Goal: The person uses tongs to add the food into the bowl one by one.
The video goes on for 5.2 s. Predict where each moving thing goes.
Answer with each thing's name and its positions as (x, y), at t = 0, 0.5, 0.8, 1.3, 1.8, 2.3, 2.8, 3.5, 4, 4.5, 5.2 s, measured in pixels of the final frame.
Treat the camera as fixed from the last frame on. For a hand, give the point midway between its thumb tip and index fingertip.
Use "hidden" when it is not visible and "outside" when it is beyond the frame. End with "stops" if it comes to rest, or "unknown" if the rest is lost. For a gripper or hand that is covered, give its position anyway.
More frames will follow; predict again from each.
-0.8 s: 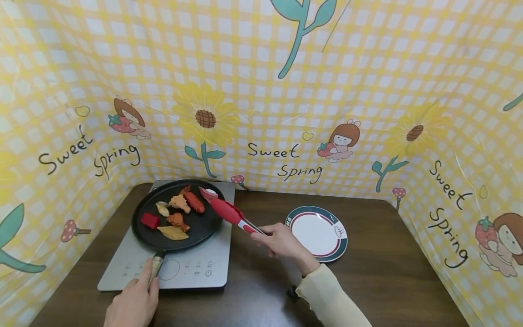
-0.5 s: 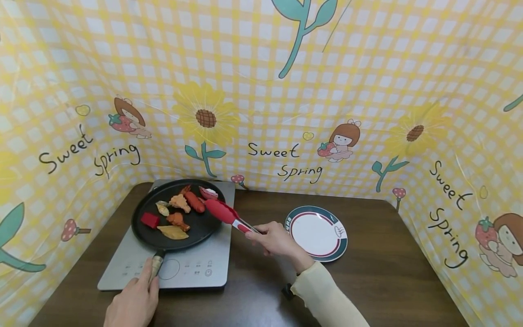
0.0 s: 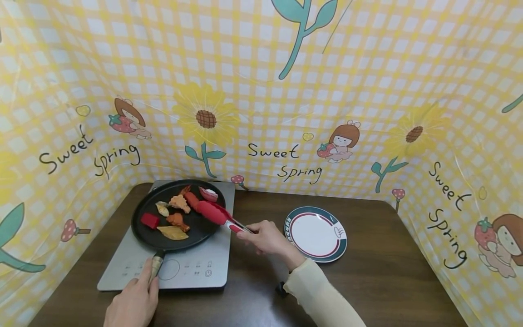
red-tipped metal tongs: (226, 221) (222, 223) (220, 224) (217, 224) (215, 222) (215, 219) (215, 220) (226, 216) (258, 215) (286, 215) (317, 229)
right hand: (231, 236) (228, 240) (226, 239) (223, 239) (219, 235) (219, 232) (220, 232) (232, 231) (263, 230) (288, 232) (316, 240)

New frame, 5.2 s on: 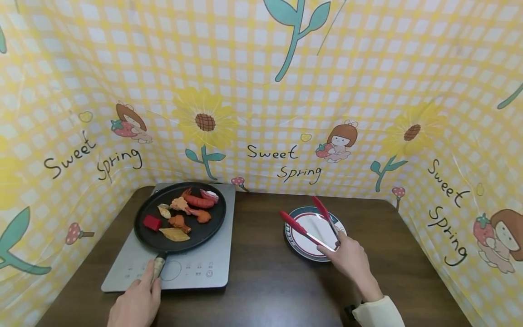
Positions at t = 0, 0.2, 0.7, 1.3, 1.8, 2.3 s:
red-tipped metal tongs: (316, 228) (323, 234) (332, 244) stops
right hand: (316, 239) (325, 246) (332, 258) (337, 266) (335, 271) (334, 273)

